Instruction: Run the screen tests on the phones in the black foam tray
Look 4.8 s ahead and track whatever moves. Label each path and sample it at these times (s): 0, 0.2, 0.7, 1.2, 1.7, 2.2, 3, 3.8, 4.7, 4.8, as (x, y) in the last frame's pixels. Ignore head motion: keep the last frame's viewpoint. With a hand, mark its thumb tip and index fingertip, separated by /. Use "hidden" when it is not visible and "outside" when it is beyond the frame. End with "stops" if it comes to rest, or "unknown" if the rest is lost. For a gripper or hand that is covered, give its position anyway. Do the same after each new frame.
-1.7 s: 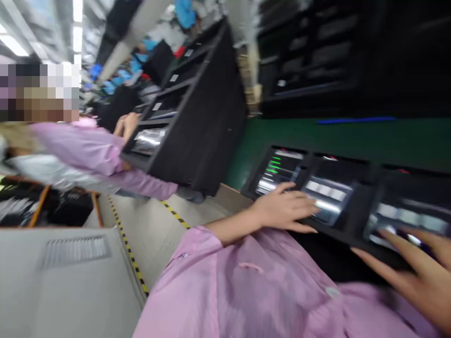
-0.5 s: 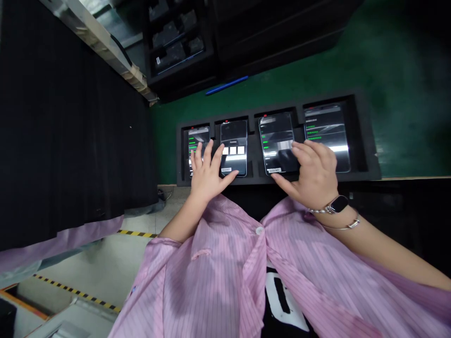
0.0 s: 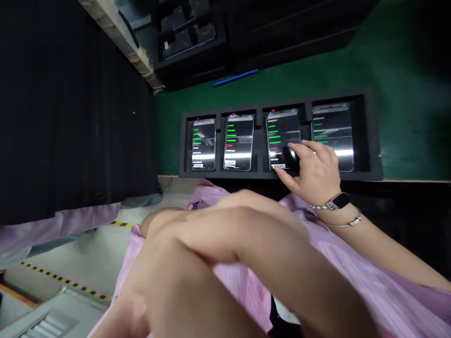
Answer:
right hand: (277, 167)/(289, 146) (277, 168)/(288, 147) (276, 167)/(286, 147) (275, 169)/(277, 161) (275, 168)/(277, 163) (276, 168)/(280, 162) (275, 168)/(279, 162) (275, 168)/(278, 164) (272, 165)/(274, 143) (270, 165)/(270, 146)

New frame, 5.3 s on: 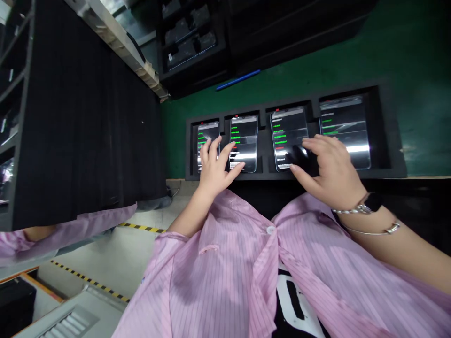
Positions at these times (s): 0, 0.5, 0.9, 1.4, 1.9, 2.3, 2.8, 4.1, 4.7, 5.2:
left hand: (242, 165)/(232, 145) (253, 179)/(247, 152) (252, 177)/(250, 163) (252, 179)/(250, 164) (252, 179)/(250, 164) (253, 181)/(251, 165) (254, 168)/(236, 140) (210, 161)/(201, 153) stops
right hand: (291, 167)/(299, 145) (340, 159)/(353, 141) (320, 163)/(328, 147) (282, 167)/(286, 151) (282, 166)/(286, 151) (282, 167)/(285, 153) (281, 168)/(285, 152) (279, 172)/(282, 165) stops

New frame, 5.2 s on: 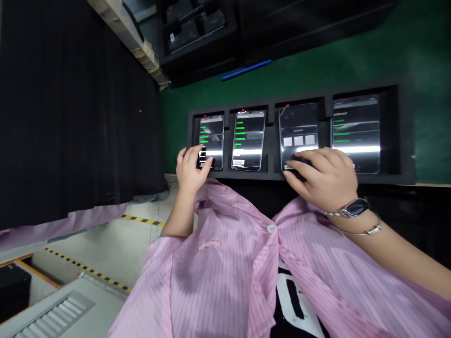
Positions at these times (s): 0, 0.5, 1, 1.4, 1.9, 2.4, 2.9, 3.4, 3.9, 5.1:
left hand: (211, 157)/(203, 147) (211, 158)/(203, 146) (213, 164)/(214, 158) (211, 164)/(214, 158) (212, 167)/(214, 162) (212, 166)/(214, 162) (214, 158)/(202, 139) (211, 157)/(201, 141) stops
right hand: (284, 172)/(289, 165) (284, 169)/(290, 153) (341, 165)/(365, 142) (334, 166)/(357, 142) (330, 174)/(369, 143) (331, 172)/(371, 141) (333, 169)/(349, 153) (335, 168)/(339, 158) (335, 170)/(340, 158) (335, 163)/(353, 143)

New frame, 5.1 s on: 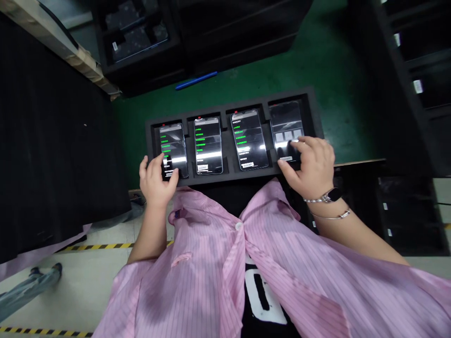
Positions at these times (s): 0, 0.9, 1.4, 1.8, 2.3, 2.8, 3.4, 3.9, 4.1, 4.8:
left hand: (174, 169)/(163, 155) (211, 173)/(200, 153) (177, 176)/(161, 158) (178, 176)/(168, 164) (202, 165)/(186, 143) (228, 162)/(208, 137) (210, 161)/(193, 139) (188, 162)/(175, 152) (186, 162)/(176, 154) (177, 160)/(169, 148)
right hand: (279, 161)/(287, 143) (242, 180)/(246, 159) (274, 175)/(290, 149) (281, 172)/(293, 148) (276, 153)/(283, 132) (234, 160)/(250, 127) (253, 155)/(258, 129) (278, 150)/(287, 131) (277, 151)/(284, 135) (289, 144)/(300, 128)

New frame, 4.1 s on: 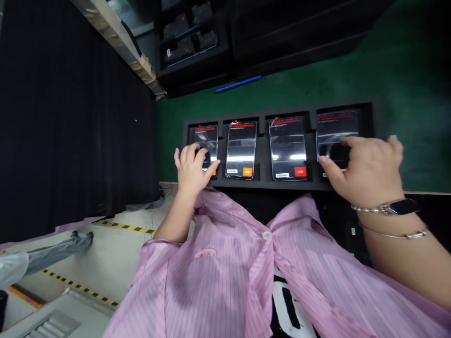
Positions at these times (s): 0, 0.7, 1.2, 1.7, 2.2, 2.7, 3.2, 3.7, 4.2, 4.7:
left hand: (218, 160)/(208, 151) (210, 157)/(203, 144) (226, 177)/(222, 167) (202, 178)/(194, 165) (222, 179)/(215, 163) (241, 164)/(233, 147) (233, 167)/(224, 149) (204, 163)/(194, 150) (210, 162)/(199, 148) (199, 146)/(185, 126)
right hand: (322, 162)/(334, 144) (341, 155)/(359, 139) (318, 181)/(333, 170) (283, 191)/(293, 169) (311, 187)/(318, 167) (290, 166)/(300, 148) (278, 180)/(286, 161) (308, 178)/(313, 163) (337, 163)/(361, 134) (359, 141)/(366, 132)

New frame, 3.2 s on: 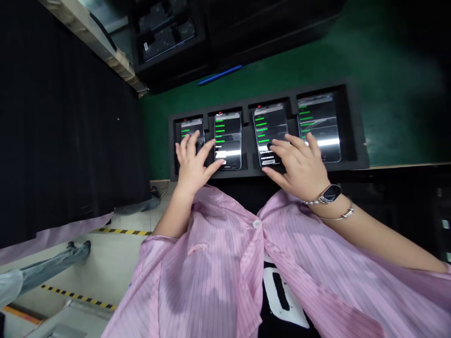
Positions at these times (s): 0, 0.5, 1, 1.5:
left hand: (220, 160)/(210, 143) (192, 159)/(181, 147) (197, 157)/(186, 145) (185, 142)/(170, 123)
right hand: (264, 168)/(269, 149) (291, 163)/(295, 149) (316, 146)/(336, 117) (334, 123)/(341, 114)

